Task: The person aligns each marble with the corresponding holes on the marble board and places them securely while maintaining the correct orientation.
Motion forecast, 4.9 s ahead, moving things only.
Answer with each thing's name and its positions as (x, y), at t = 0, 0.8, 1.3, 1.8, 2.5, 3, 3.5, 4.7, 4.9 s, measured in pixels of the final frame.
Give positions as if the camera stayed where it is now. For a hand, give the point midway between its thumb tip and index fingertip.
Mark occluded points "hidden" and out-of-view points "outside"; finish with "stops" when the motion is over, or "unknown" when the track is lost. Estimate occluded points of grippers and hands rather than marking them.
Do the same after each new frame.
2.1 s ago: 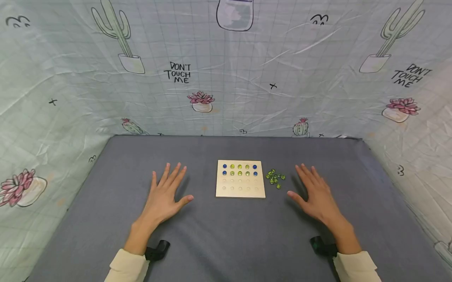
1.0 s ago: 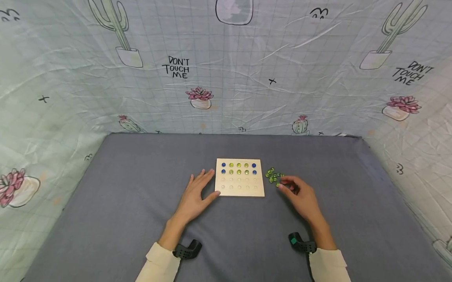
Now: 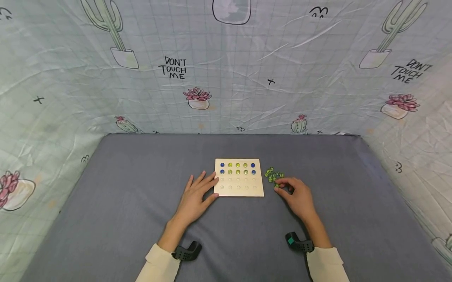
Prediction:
green glass marble: (276, 186) (276, 185) (267, 181) (256, 178) (237, 177) (227, 177) (223, 178) stops
right hand: (275, 187) (274, 185) (265, 181) (253, 179) (234, 179) (224, 178) (220, 179) stops

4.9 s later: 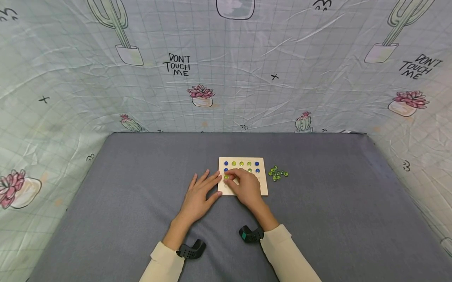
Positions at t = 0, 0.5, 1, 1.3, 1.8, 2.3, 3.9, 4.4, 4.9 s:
right hand: (223, 177) (228, 175) (245, 174) (253, 174) (269, 175) (277, 178) (272, 182) stops

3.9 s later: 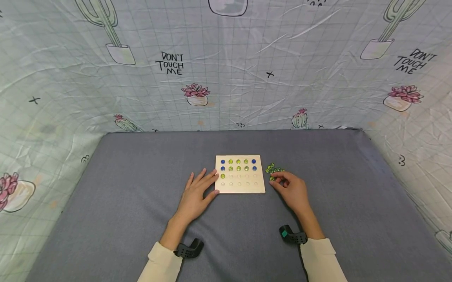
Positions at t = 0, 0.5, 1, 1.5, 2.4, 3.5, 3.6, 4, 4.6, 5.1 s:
green glass marble: (272, 179) (271, 179) (272, 179) (272, 178) (267, 172) (238, 175) (237, 175) (231, 176) stops
right hand: (270, 180) (270, 181) (270, 180) (271, 179) (265, 174) (236, 176) (235, 177) (229, 177) stops

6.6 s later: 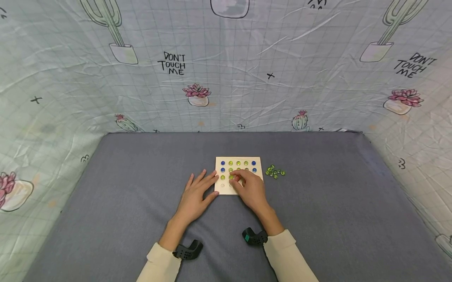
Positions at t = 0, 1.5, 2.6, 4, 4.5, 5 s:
right hand: (229, 177) (278, 166) (282, 172) (283, 171) (282, 168) (276, 167)

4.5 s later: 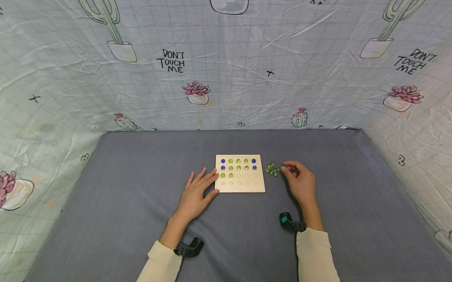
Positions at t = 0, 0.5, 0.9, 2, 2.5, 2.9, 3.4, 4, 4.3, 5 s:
green glass marble: (283, 168) (278, 166) (271, 166) (251, 169) (243, 172) (240, 175) stops
right hand: (282, 166) (276, 165) (269, 165) (249, 170) (240, 174) (238, 176) stops

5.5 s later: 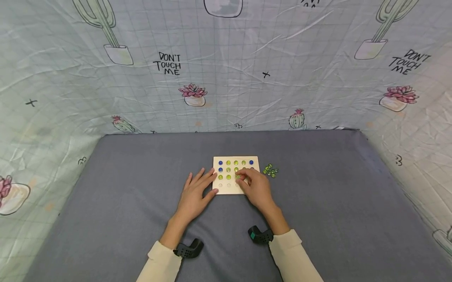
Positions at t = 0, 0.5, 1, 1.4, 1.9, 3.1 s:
right hand: (235, 178) (235, 177) (243, 171) (256, 168) (272, 167) (271, 176)

